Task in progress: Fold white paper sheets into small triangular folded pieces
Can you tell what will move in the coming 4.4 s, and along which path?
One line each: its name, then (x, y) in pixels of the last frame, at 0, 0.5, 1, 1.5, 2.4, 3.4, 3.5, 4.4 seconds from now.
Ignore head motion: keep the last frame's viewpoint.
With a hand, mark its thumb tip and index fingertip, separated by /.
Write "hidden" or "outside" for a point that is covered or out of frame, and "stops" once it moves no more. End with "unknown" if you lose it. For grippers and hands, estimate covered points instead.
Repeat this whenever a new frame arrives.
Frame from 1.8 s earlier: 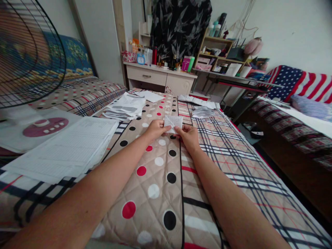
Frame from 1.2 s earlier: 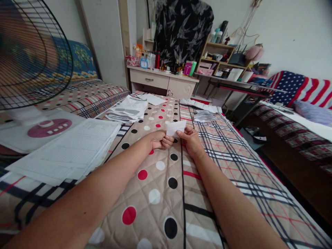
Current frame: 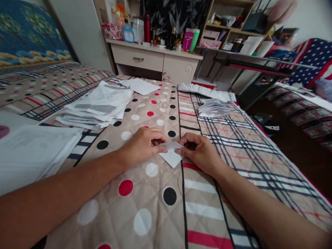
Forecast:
left hand: (167, 151)/(167, 147) (167, 147)/(169, 149) (162, 150)/(168, 154) (168, 147)/(169, 149) (164, 149)/(166, 155) (174, 155)/(169, 157) (173, 155)/(170, 156) (172, 156)/(170, 142)
right hand: (176, 151)/(179, 150) (178, 150)/(176, 152) (184, 153)/(174, 159) (181, 149)/(173, 148) (183, 152)/(175, 160) (188, 153)/(181, 149) (186, 156)/(185, 151) (184, 152)/(189, 153)

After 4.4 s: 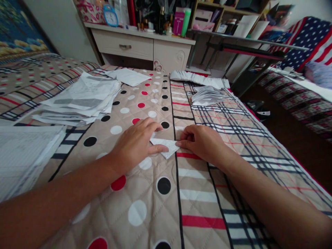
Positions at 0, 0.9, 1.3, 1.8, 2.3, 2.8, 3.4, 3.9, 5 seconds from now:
small folded white paper: (168, 147) (171, 141) (171, 143) (169, 145) (166, 144) (164, 140) (166, 125) (166, 125) (176, 131)
left hand: (166, 147)/(163, 132) (170, 140)/(165, 136) (168, 140)/(163, 139) (176, 145)/(168, 148) (167, 130)/(159, 145) (165, 122)/(159, 142) (165, 127)/(157, 138) (159, 121)/(153, 135) (165, 136)/(175, 118)
right hand: (178, 142)/(183, 143) (172, 140)/(171, 142) (171, 141)/(171, 143) (171, 142)/(173, 149) (172, 137)/(177, 148) (173, 135)/(171, 139) (169, 134)/(176, 144) (169, 138)/(175, 152) (173, 131)/(171, 131)

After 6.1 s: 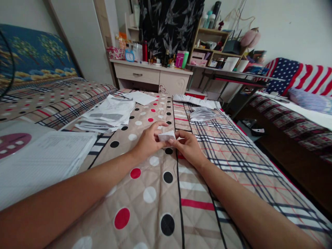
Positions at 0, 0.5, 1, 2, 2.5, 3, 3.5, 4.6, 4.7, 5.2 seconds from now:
small folded white paper: (168, 136) (168, 139) (168, 141) (169, 147) (172, 139) (168, 131) (170, 130) (164, 146) (164, 147) (178, 132)
left hand: (173, 143)/(168, 126) (172, 140)/(170, 133) (169, 135)/(168, 137) (169, 138)/(168, 141) (176, 141)/(171, 134) (173, 136)/(167, 130) (171, 134)/(169, 139) (169, 134)/(161, 144) (168, 132)/(160, 144) (143, 117)/(146, 124)
right hand: (168, 140)/(172, 142) (170, 137)/(176, 138) (171, 136)/(175, 138) (170, 139)/(173, 141) (177, 132)/(178, 136) (172, 136)/(175, 144) (174, 135)/(176, 142) (170, 147)/(176, 152) (170, 147)/(177, 153) (185, 136)/(190, 142)

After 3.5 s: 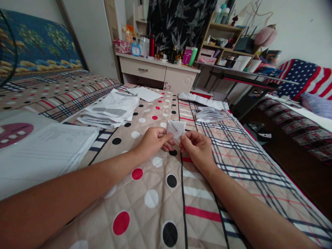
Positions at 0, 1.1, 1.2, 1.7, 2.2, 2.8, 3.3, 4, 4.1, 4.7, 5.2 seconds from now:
small folded white paper: (176, 130) (169, 147) (168, 148) (185, 133) (174, 132) (174, 133) (173, 139) (180, 133) (182, 132) (173, 143) (172, 143)
left hand: (176, 134)/(173, 139) (174, 134)/(166, 145) (173, 132)/(164, 144) (148, 115)/(151, 122) (179, 148)/(175, 118) (172, 137)/(175, 131) (168, 137)/(174, 139) (181, 148)/(176, 136) (181, 147)/(175, 142) (174, 136)/(172, 137) (172, 138)/(174, 134)
right hand: (180, 136)/(181, 143) (175, 148)/(182, 154) (175, 148)/(183, 155) (192, 138)/(197, 144) (180, 139)/(182, 145) (175, 141)/(179, 146) (177, 141)/(176, 138) (178, 135)/(181, 138) (178, 135)/(181, 138) (177, 138)/(176, 140) (177, 141)/(176, 141)

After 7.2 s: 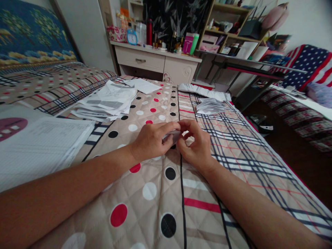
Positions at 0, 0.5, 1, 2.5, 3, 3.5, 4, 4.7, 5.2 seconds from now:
left hand: (170, 136)/(180, 129) (173, 135)/(178, 131) (172, 134)/(177, 130) (175, 142)/(175, 139) (168, 136)/(169, 134) (165, 137)/(160, 134) (168, 139)/(173, 118) (171, 136)/(174, 125) (170, 137)/(169, 133)
right hand: (182, 139)/(177, 127) (180, 137)/(176, 133) (180, 138)/(177, 134) (187, 131)/(182, 130) (188, 132)/(179, 132) (178, 141)/(183, 136) (178, 139)/(184, 142) (175, 137)/(177, 129) (175, 136)/(177, 135)

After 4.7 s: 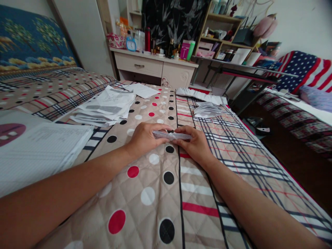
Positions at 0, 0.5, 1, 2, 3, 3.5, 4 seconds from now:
left hand: (169, 139)/(172, 129) (168, 141)/(167, 137) (167, 141)/(169, 137) (168, 138)/(168, 140) (166, 138)/(166, 132) (173, 135)/(167, 130) (175, 139)/(172, 134)
right hand: (173, 141)/(175, 133) (173, 140)/(175, 138) (175, 137)/(174, 137) (171, 140)/(173, 141) (175, 140)/(176, 142) (176, 135)/(179, 139) (174, 137)/(177, 141)

